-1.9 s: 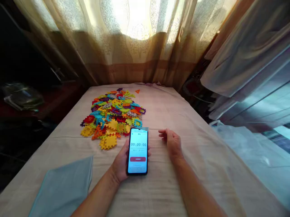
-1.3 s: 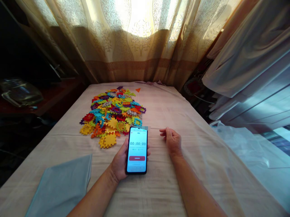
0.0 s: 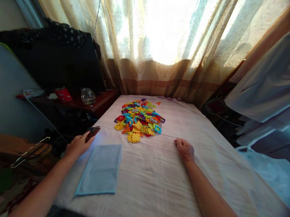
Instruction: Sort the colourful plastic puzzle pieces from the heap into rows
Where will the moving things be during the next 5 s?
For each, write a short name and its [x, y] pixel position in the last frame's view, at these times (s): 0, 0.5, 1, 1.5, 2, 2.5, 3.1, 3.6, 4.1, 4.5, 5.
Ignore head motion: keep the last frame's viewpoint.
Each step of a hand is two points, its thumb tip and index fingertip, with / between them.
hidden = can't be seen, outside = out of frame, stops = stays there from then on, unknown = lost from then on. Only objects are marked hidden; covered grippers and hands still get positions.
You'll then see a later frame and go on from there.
black smartphone: [92, 133] [91, 139] [82, 149] hidden hidden hidden hidden hidden hidden hidden hidden
light blue folded cloth: [101, 169] [101, 169] [102, 168] [87, 149] [82, 146] stops
left hand: [94, 136]/[89, 133] [93, 143]/[88, 139] [96, 160]/[93, 161] unknown
right hand: [178, 138]/[174, 142] [176, 139]/[173, 142] [119, 149]/[120, 146] [110, 140]/[109, 136] [140, 157]/[135, 157] [160, 140]/[156, 139] [162, 141]/[158, 139] [160, 141]/[156, 138] [144, 132]/[144, 128] [143, 134]/[145, 127] [163, 140]/[161, 140]

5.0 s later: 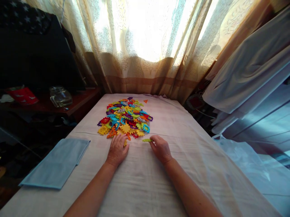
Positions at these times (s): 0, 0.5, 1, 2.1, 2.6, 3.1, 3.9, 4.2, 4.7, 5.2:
green hollow square piece: [147, 140] [162, 142] [162, 141] [166, 140] stops
green solid square piece: hidden hidden hidden [137, 116] [137, 116] [133, 123] [172, 132] [172, 132] [172, 133] [173, 135]
blue hollow square piece: [145, 128] [145, 128] [145, 128] [136, 130] [130, 135] [128, 139] stops
right hand: [151, 140]/[149, 141] [168, 147]/[164, 141] [162, 144]/[160, 138] [134, 137]/[134, 130] [139, 133]/[137, 125] [134, 134]/[133, 125] [172, 136]/[173, 130] [174, 137]/[172, 130] [173, 134]/[171, 129] [181, 134]/[179, 132]

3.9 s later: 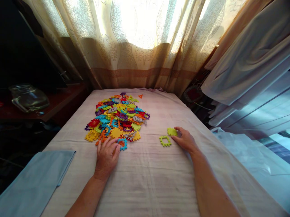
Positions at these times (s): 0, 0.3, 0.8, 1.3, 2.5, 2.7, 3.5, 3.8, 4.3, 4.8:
green solid square piece: [136, 127] [136, 127] [136, 127] [136, 127] [136, 126] [141, 125] [172, 131] [173, 132] [173, 131] [174, 133]
right hand: [171, 135]/[172, 128] [173, 136]/[171, 129] [173, 133]/[171, 128] [182, 134]/[179, 130] [134, 129]/[139, 125] [142, 127]/[143, 126] [176, 130]/[174, 126] [178, 138]/[171, 128] [173, 135]/[169, 128] [176, 139]/[169, 131]

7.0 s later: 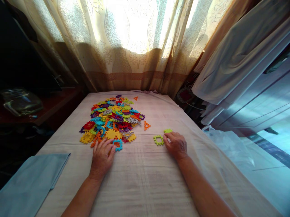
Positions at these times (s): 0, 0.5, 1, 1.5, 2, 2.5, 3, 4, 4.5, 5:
green hollow square piece: [159, 140] [151, 137] stops
green triangle piece: hidden hidden hidden hidden [110, 126] [132, 141] [133, 144] [133, 153] [156, 131] [162, 134]
left hand: [114, 147]/[115, 147] [114, 147]/[115, 147] [110, 146]/[112, 144] [110, 121]/[110, 121] [104, 128]/[104, 130] [126, 146]/[126, 148] [128, 148]/[128, 144] [129, 151]/[132, 147] [139, 154]/[140, 145] [152, 154]/[150, 142]
right hand: [165, 136]/[165, 137] [154, 137]/[155, 138] [141, 149]/[139, 152] [141, 148]/[139, 151] [141, 148]/[139, 151] [141, 145]/[138, 141] [141, 146]/[137, 143] [138, 150]/[137, 146] [162, 132]/[161, 133] [168, 133]/[167, 133]

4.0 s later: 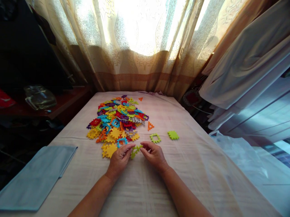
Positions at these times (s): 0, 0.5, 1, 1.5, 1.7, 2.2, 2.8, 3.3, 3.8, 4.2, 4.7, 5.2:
green hollow square piece: [155, 138] [155, 138] [155, 138] [153, 137] [151, 139] [151, 138] [151, 138] [151, 138] [151, 138] [150, 139] [148, 139] [147, 140]
green triangle piece: [136, 151] [159, 131] [165, 135] [166, 136] [163, 138] [164, 138] [164, 138] [164, 138] [163, 138] [164, 138] [165, 138] [167, 139]
left hand: [131, 149]/[135, 145] [142, 152]/[143, 144] [155, 154]/[153, 142] [156, 153]/[157, 143] [151, 152]/[153, 145] [151, 152]/[153, 144] [150, 151]/[153, 143] [150, 151]/[153, 143] [149, 149]/[152, 144] [138, 156]/[142, 153] [136, 153]/[140, 150] [135, 152]/[139, 149]
right hand: [141, 148]/[140, 145] [165, 132]/[165, 134] [172, 135]/[170, 135] [173, 135]/[171, 136] [170, 138]/[169, 138] [171, 137]/[173, 131] [176, 137]/[178, 133] [175, 137]/[176, 132] [163, 138]/[161, 133] [152, 144]/[149, 135] [150, 144]/[147, 136] [151, 142]/[146, 136]

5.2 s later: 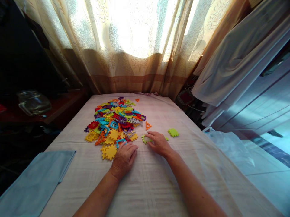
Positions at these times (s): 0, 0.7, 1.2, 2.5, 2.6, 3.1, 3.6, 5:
green solid square piece: hidden hidden hidden [142, 140] [143, 141] [143, 144] [174, 131] [173, 132]
left hand: [135, 151]/[138, 148] [132, 135]/[135, 133] [129, 118]/[129, 118] [140, 141]/[139, 143] [140, 141]/[140, 143] [142, 143]/[142, 145] [140, 140]/[140, 142] [140, 140]/[140, 142]
right hand: [149, 141]/[145, 136] [167, 133]/[164, 132] [167, 133]/[164, 131] [147, 147]/[145, 135] [147, 147]/[145, 135] [146, 150]/[143, 139] [178, 132]/[174, 126] [175, 136]/[169, 128]

